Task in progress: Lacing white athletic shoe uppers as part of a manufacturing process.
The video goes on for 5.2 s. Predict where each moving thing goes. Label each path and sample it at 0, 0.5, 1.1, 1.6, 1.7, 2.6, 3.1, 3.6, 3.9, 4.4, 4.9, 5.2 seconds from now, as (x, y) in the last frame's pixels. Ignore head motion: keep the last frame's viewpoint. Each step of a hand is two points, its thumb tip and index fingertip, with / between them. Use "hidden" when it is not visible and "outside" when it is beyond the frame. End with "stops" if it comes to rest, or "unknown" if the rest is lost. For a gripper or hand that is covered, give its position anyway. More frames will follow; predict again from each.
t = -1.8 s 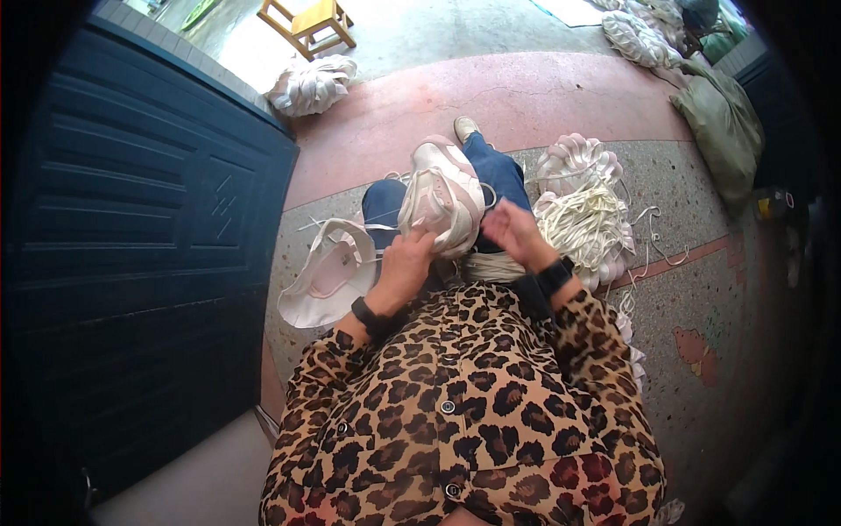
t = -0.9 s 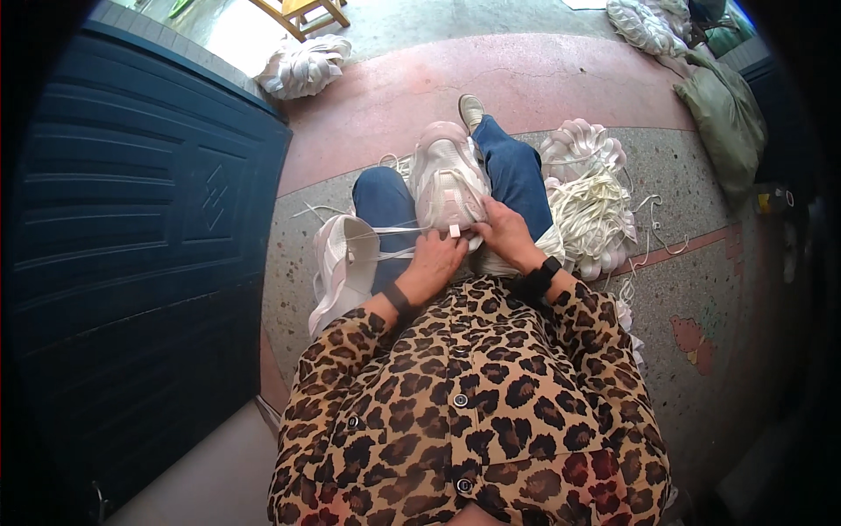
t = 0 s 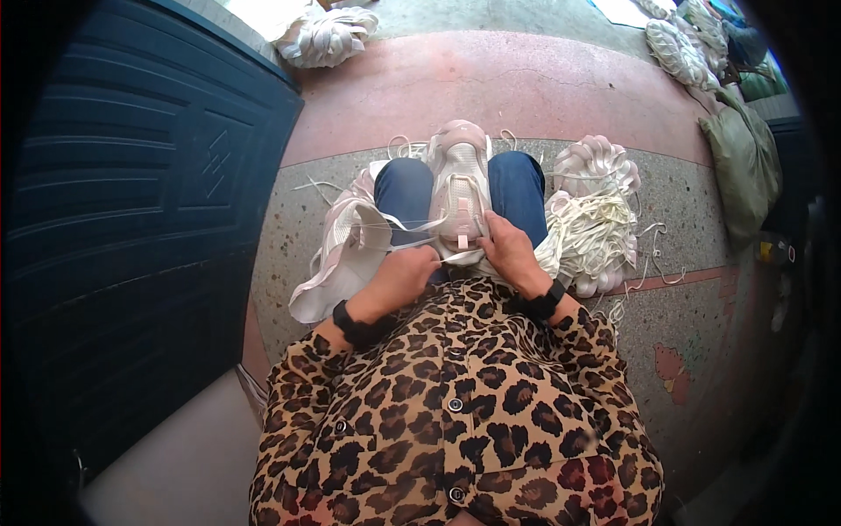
white flat shoelace: (457, 258) (473, 219) (494, 186) (552, 195) (545, 198) (478, 190) (466, 186) (457, 183) (458, 182) (468, 182) (461, 183) (451, 185)
left hand: (435, 265)/(433, 262) (470, 253)/(470, 248) (451, 213)/(450, 212) (438, 193)/(424, 194) (436, 183)/(429, 191) (152, 141)/(160, 114) (165, 92)/(170, 73) (415, 207)/(405, 215) (420, 220)/(409, 225) (464, 157)/(452, 158) (451, 120)/(443, 121) (438, 112)/(430, 115)
right hand: (483, 241)/(485, 213) (484, 213)/(458, 219) (534, 139)/(532, 149) (685, 236)/(678, 242) (680, 241)/(671, 244) (742, 282)/(741, 278) (698, 141)/(701, 118) (448, 239)/(447, 221) (446, 241)/(450, 232) (487, 165)/(488, 163) (481, 146)/(485, 155) (476, 173)/(473, 162)

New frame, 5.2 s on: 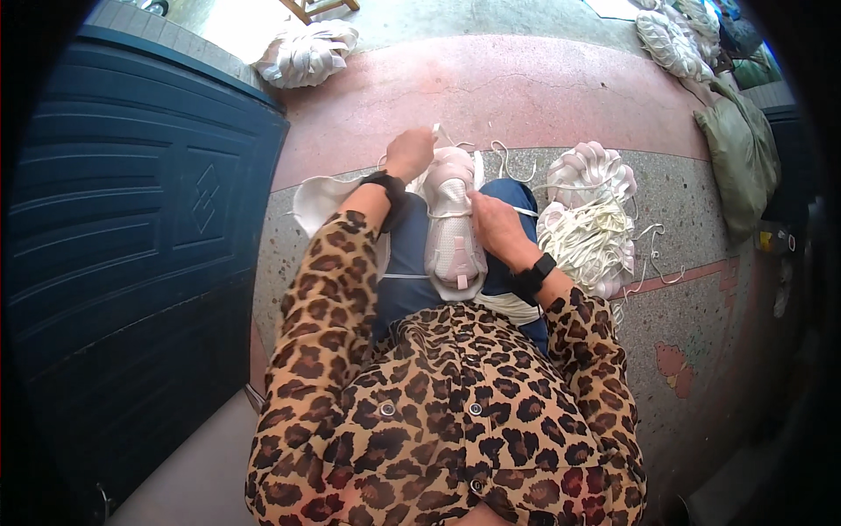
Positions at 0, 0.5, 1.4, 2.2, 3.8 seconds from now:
white and pink shoe upper: (453, 224) (455, 213) (459, 211) (456, 209) (471, 203)
white flat shoelace: (451, 216) (453, 206) (457, 196) (447, 201) (530, 187)
left hand: (434, 141)/(426, 143) (443, 137)/(435, 138) (462, 113)/(452, 119) (455, 135)/(446, 140) (63, 159)/(75, 139)
right hand: (475, 207)/(473, 195) (480, 211)/(477, 206) (458, 149)/(461, 145) (453, 154)/(460, 174) (741, 271)/(745, 260)

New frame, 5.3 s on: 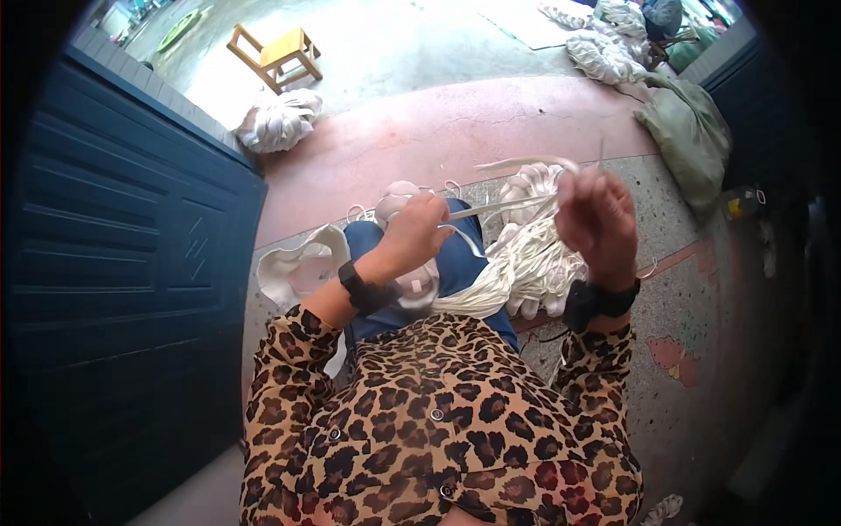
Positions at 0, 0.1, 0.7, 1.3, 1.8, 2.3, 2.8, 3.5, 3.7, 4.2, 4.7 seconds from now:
white flat shoelace: (493, 208) (496, 201) (420, 250) (397, 264) (378, 279) (337, 287) (357, 267) (395, 227) (399, 229) (400, 231) (401, 237)
left hand: (447, 234)/(446, 211) (449, 232)/(449, 207) (92, 153)/(103, 149) outside unknown
right hand: (606, 187)/(577, 212) (624, 170)/(595, 189) (654, 64)/(626, 52) unknown

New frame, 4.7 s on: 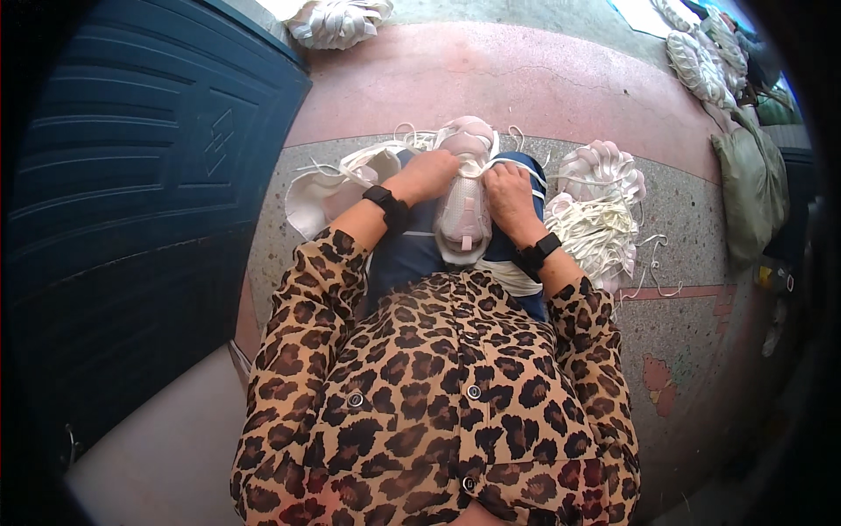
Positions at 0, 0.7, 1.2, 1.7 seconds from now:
white flat shoelace: (469, 174) (472, 168) (473, 170) (496, 166)
left hand: (446, 175)/(446, 176) (455, 183)/(449, 177) (451, 181)/(453, 176) (485, 166)/(479, 164)

